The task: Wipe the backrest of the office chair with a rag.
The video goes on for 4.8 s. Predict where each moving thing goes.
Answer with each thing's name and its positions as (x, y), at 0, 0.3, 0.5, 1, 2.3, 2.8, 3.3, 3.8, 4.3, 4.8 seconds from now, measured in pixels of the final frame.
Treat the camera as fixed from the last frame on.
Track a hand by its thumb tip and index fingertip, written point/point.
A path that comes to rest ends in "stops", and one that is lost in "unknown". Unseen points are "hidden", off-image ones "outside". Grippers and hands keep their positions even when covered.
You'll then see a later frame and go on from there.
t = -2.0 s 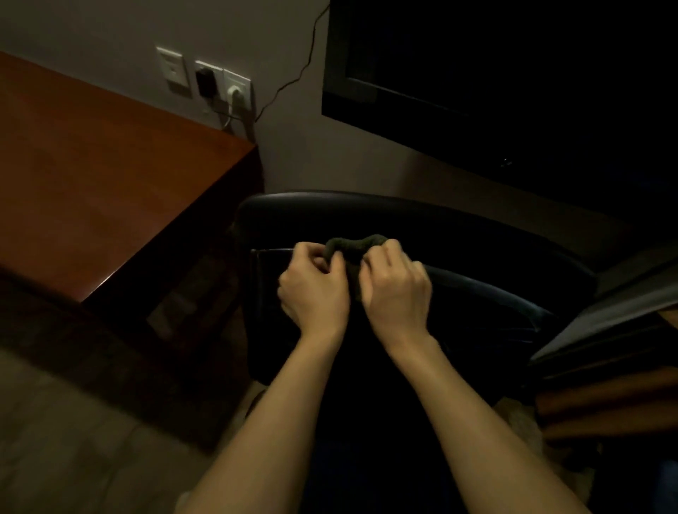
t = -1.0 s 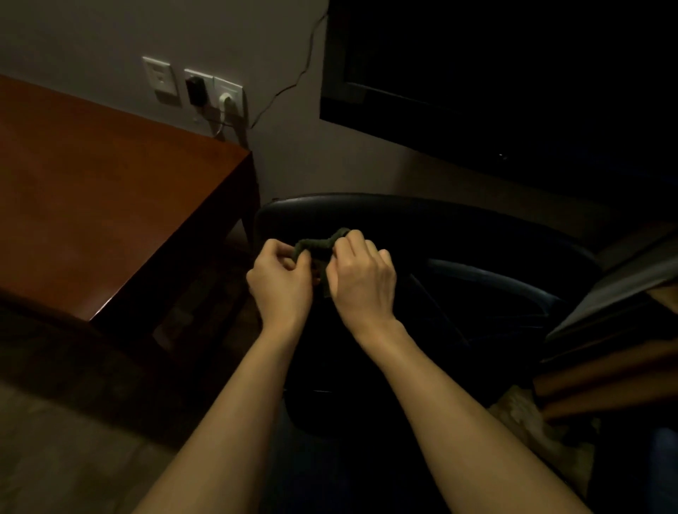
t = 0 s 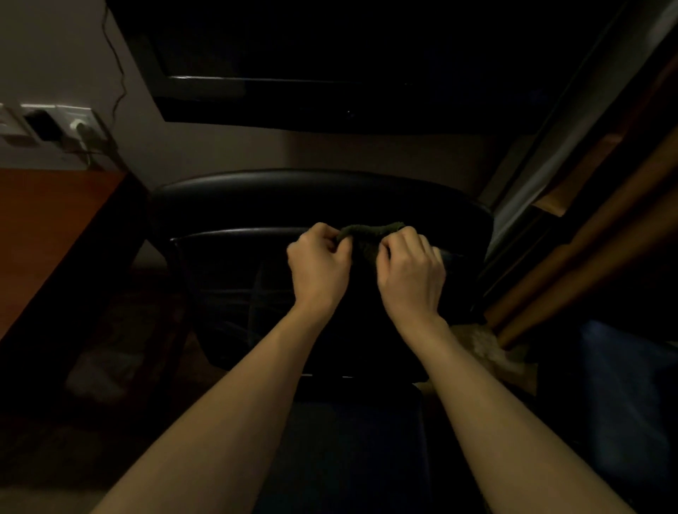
dark green rag: (367, 237) (315, 226) (352, 225) (488, 252) (463, 233) (446, 222) (428, 265) (332, 267) (205, 231) (206, 301)
left hand: (349, 235)/(344, 239) (296, 227)/(294, 232) (334, 221)/(330, 228) (471, 248)/(468, 247) (451, 228)/(445, 227) (428, 215)/(421, 216) (411, 267)/(404, 268) (314, 274)/(308, 276) (187, 229)/(182, 226) (193, 301)/(189, 300)
right hand: (386, 248)/(388, 250) (335, 230)/(335, 232) (372, 233)/(372, 234) (494, 268)/(492, 264) (471, 249)/(479, 246) (458, 232)/(465, 233) (441, 272)/(448, 275) (346, 270)/(354, 271) (213, 228)/(229, 218) (216, 297)/(226, 294)

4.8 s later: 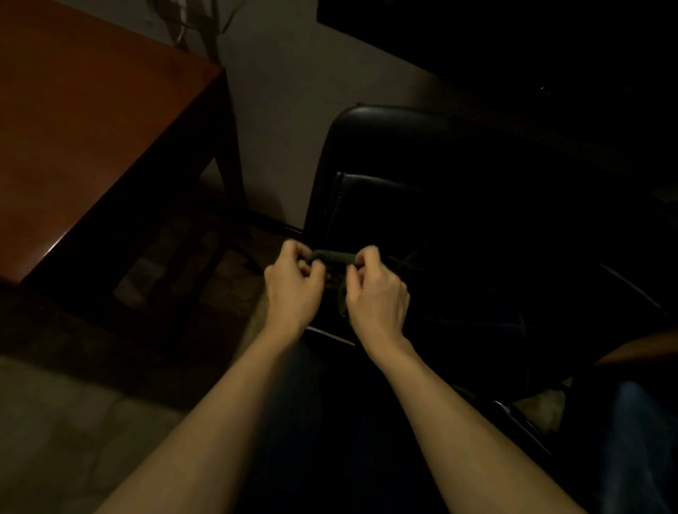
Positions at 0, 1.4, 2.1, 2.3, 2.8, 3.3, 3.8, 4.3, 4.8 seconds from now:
dark green rag: (334, 263) (330, 329) (348, 311) (390, 282) (404, 267) (352, 339) (364, 328) (453, 225) (398, 311)
left hand: (319, 259)/(314, 255) (309, 326)/(314, 320) (324, 310)/(325, 304) (362, 278)/(355, 274) (380, 263)/(367, 262) (341, 338)/(341, 330) (353, 326)/(363, 324) (430, 224)/(428, 230) (381, 306)/(379, 306)
right hand: (349, 263)/(357, 262) (332, 332)/(332, 332) (364, 320)/(356, 316) (399, 287)/(400, 286) (415, 276)/(413, 276) (366, 343)/(366, 341) (372, 333)/(368, 330) (459, 239)/(460, 238) (410, 318)/(409, 315)

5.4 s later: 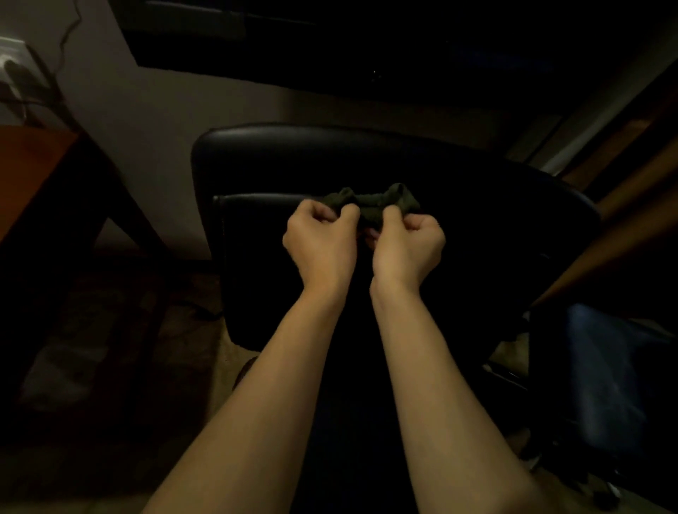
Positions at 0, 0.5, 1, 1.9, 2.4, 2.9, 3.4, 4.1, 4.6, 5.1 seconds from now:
dark green rag: (371, 206) (339, 360) (384, 238) (400, 245) (398, 305) (426, 303) (473, 251) (413, 376) (439, 377) (504, 244)
left hand: (350, 208)/(341, 221) (320, 362)/(321, 362) (353, 230)/(348, 248) (367, 239)/(362, 257) (375, 300)/(370, 316) (400, 300)/(400, 315) (439, 245)/(437, 263) (392, 374)/(398, 375) (424, 376)/(423, 372) (475, 242)/(477, 252)
right hand: (394, 208)/(396, 216) (351, 360)/(355, 358) (411, 243)/(409, 246) (430, 247)/(425, 256) (419, 304)/(420, 314) (455, 307)/(450, 307) (501, 245)/(504, 260) (427, 382)/(428, 379) (457, 383)/(461, 378) (532, 246)/(534, 249)

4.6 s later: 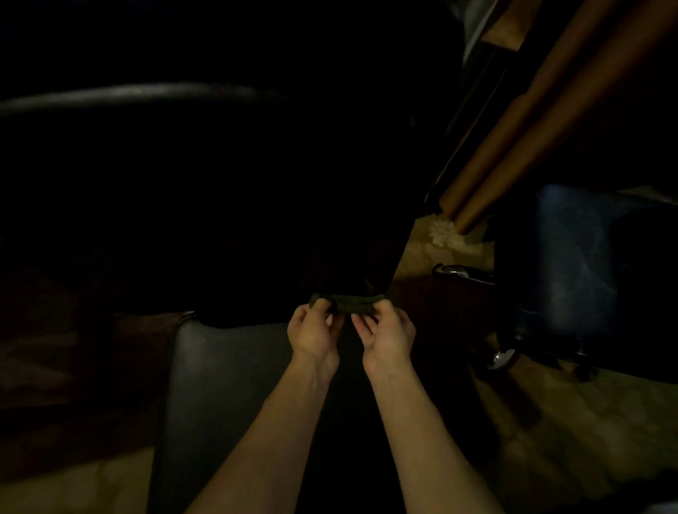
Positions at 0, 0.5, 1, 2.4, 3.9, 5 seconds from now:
dark green rag: (350, 303) (332, 111) (346, 261) (267, 272) (322, 343) (338, 306)
left hand: (332, 305)/(328, 301) (290, 119)/(286, 133) (320, 261)/(320, 274) (246, 277)/(241, 290) (304, 349)/(295, 331) (326, 307)/(322, 295)
right hand: (370, 306)/(377, 299) (378, 106)/(378, 110) (372, 258)/(374, 265) (287, 278)/(294, 269) (320, 339)/(313, 333) (349, 300)/(354, 294)

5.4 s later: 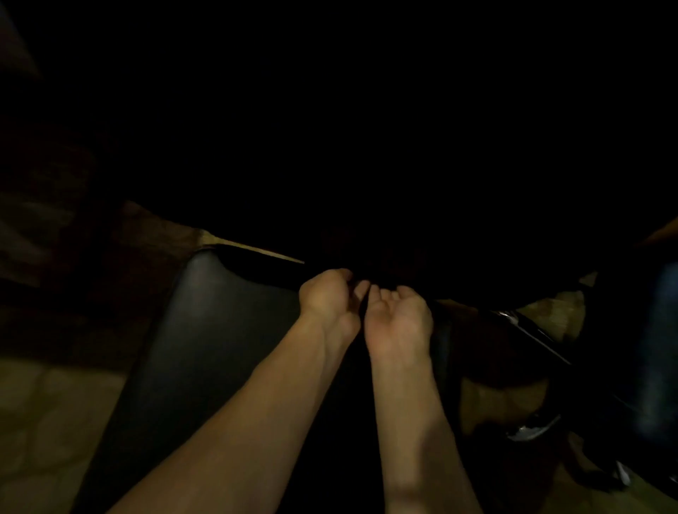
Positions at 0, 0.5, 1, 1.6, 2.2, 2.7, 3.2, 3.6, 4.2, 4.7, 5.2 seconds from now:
dark green rag: (331, 272) (182, 223) (355, 215) outside (184, 18) outside (251, 205) (485, 121) (500, 135) outside outside
left hand: (355, 274)/(359, 255) (160, 227)/(160, 207) (307, 207)/(312, 183) outside (132, 3)/(127, 9) outside (220, 207)/(214, 199) (431, 99)/(430, 98) (447, 120)/(466, 114) outside outside
right hand: (392, 287)/(393, 278) (210, 228)/(223, 225) (379, 225)/(375, 223) outside/(345, 39) (228, 26)/(258, 42) outside (284, 210)/(293, 212) (536, 138)/(540, 141) (551, 137)/(560, 149) outside outside

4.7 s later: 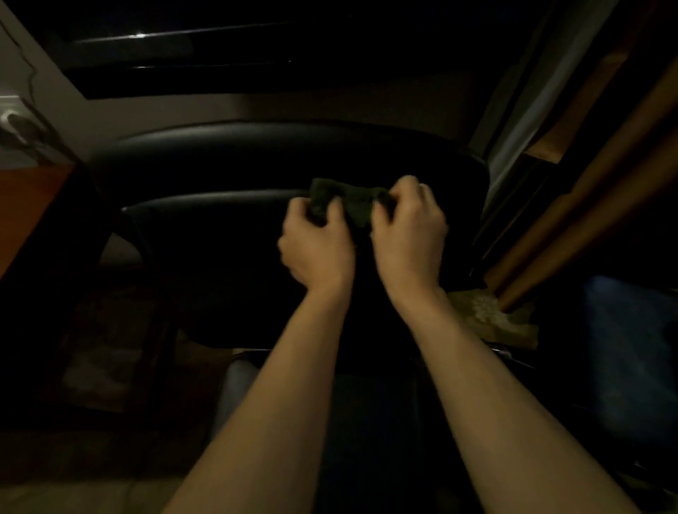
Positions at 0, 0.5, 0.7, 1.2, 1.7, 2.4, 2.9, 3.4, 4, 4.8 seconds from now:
dark green rag: (351, 201) (476, 274) (458, 238) (541, 275) (555, 225) (589, 471) (540, 470) (511, 436) (511, 378) (498, 478)
black leather office chair: (302, 302) (302, 302) (295, 316) (362, 338) (395, 340) (398, 373) (398, 373) (398, 373) (433, 388) (414, 404)
left hand: (328, 198)/(322, 210) (446, 268)/(440, 268) (438, 240)/(433, 238) (518, 273)/(522, 273) (525, 213)/(539, 219) (573, 486)/(579, 477) (529, 491)/(532, 495) (503, 445)/(498, 455) (474, 361)/(483, 370) (473, 484)/(474, 485)
right hand: (380, 198)/(389, 192) (504, 261)/(505, 259) (483, 214)/(478, 211) (568, 257)/(562, 259) (567, 192)/(583, 195) (603, 452)/(620, 452) (558, 451)/(567, 440) (516, 428)/(537, 430) (541, 370)/(563, 357) (529, 460)/(546, 464)

